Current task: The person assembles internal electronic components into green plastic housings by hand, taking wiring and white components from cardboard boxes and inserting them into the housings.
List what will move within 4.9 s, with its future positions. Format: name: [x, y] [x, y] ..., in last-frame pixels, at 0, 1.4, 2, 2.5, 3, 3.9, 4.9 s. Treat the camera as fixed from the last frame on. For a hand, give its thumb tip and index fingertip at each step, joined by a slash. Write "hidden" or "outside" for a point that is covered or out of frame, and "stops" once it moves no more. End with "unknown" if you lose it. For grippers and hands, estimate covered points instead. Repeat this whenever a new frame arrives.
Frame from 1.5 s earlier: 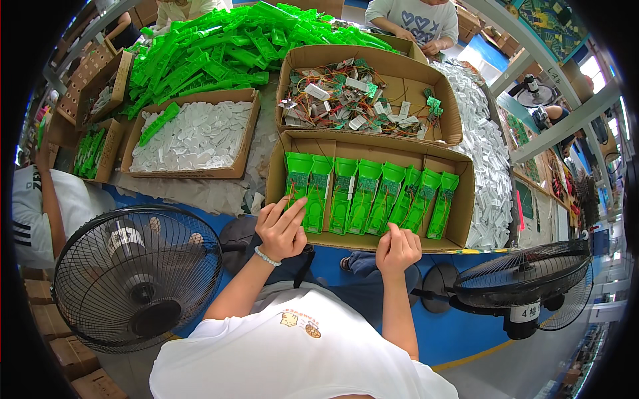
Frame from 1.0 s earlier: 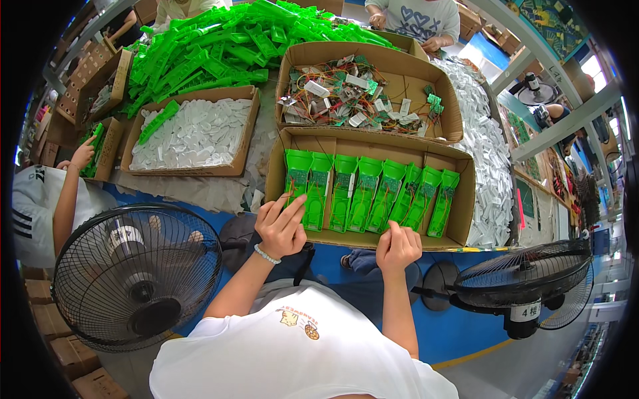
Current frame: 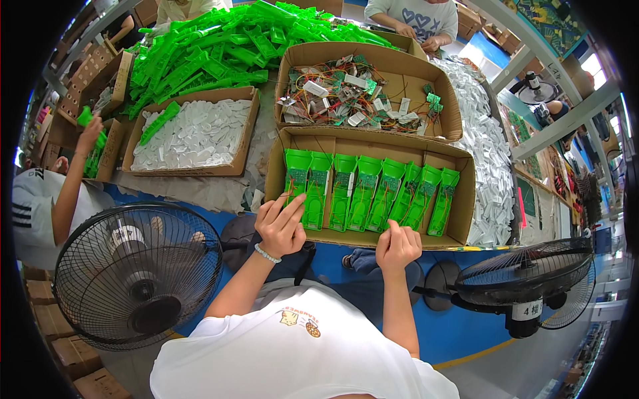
green plastic housing: hidden hidden hidden hidden hidden [257, 46] [368, 60]
left hand: [297, 222]/[300, 206] [297, 222]/[301, 206] [297, 223]/[301, 206] [298, 222]/[301, 206] [298, 222]/[304, 209] [268, 49]/[266, 49] [379, 72]/[367, 62]

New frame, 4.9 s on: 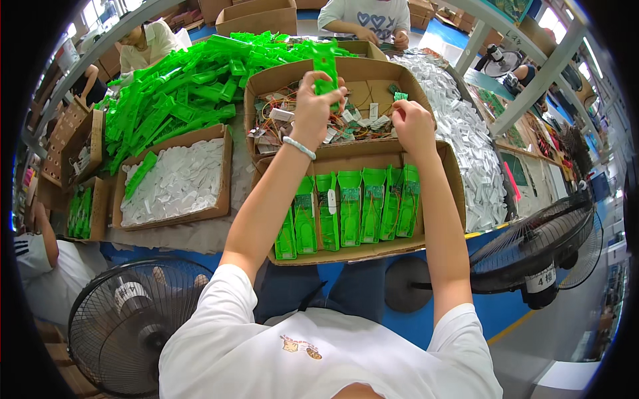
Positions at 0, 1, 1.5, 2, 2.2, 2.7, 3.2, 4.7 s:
green plastic housing: [326, 74] [337, 88] [342, 90] [343, 93] [346, 93] [348, 92] [339, 86] [350, 106]
small circuit board with wires and white component: [397, 106] [371, 103] [361, 107] [364, 106] [363, 106] [364, 104] [361, 103] [366, 99]
left hand: [339, 84]/[326, 76] [353, 103]/[356, 95] [357, 109]/[360, 99] [360, 109]/[357, 105] [359, 113]/[358, 108] [357, 110]/[361, 102] [353, 106]/[354, 99] [339, 100]/[352, 85]
right hand: [393, 109]/[396, 104] [367, 111]/[370, 92] [361, 117]/[362, 98] [364, 114]/[363, 91] [360, 113]/[364, 90] [370, 106]/[369, 99] [374, 105]/[370, 102] [376, 96]/[377, 93]

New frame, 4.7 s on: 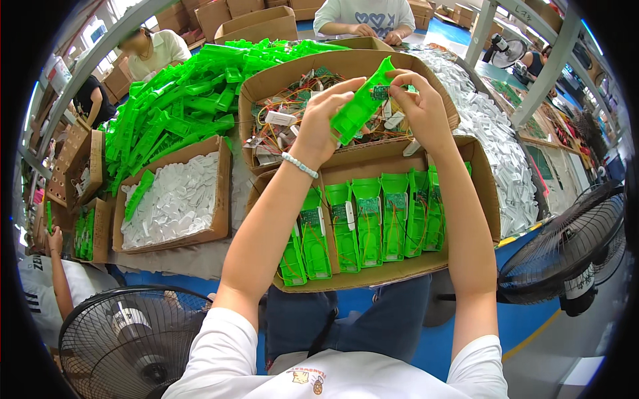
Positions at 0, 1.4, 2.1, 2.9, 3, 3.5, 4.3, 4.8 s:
small circuit board with wires and white component: [379, 93] [356, 107] [352, 113] stops
left hand: [348, 94]/[362, 78] [341, 83]/[348, 65] [341, 87]/[344, 65] [349, 103]/[350, 72] unknown
right hand: [391, 88]/[392, 85] [371, 104]/[370, 104] [367, 110]/[366, 110] stops

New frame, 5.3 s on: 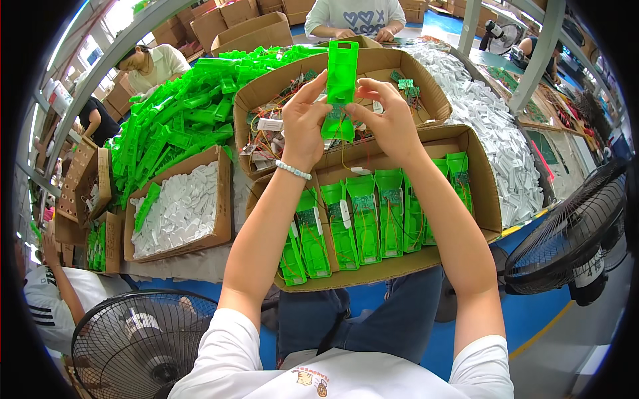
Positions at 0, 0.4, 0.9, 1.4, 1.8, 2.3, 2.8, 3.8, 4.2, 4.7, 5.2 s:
green plastic housing: [340, 92] [345, 94] [350, 93] [352, 93] stops
left hand: [330, 106]/[329, 73] [330, 106]/[334, 74] [338, 108]/[336, 73] [338, 109]/[339, 75] [341, 109]/[340, 75] [341, 112]/[341, 74] [349, 127]/[347, 75] [343, 114]/[346, 76] [344, 111]/[345, 78] stops
right hand: [352, 105]/[361, 80] [353, 110]/[349, 88] [346, 110]/[349, 88] [347, 110]/[353, 83] stops

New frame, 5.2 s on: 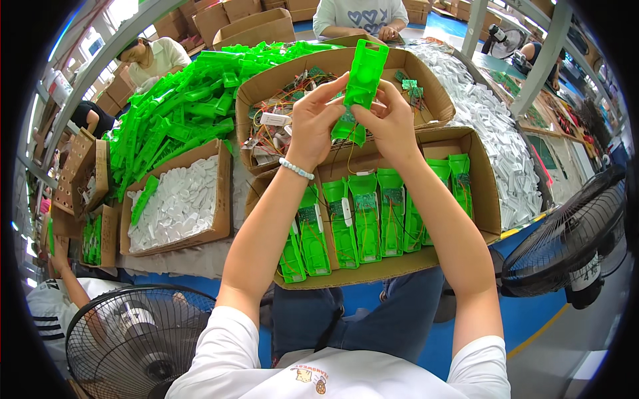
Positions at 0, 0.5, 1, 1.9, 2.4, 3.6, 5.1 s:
green plastic housing: [360, 92] [360, 91] [361, 92] [343, 90] stops
left hand: [344, 106]/[348, 74] [345, 104]/[348, 73] [345, 105]/[349, 74] [348, 100]/[336, 65] [347, 102]/[335, 66] [350, 105]/[340, 69] [345, 102]/[340, 67]
right hand: [353, 106]/[361, 81] [353, 105]/[360, 80] [353, 105]/[362, 80] [348, 104]/[349, 81] [353, 108]/[347, 83] [354, 112]/[354, 89] [354, 111]/[352, 90]

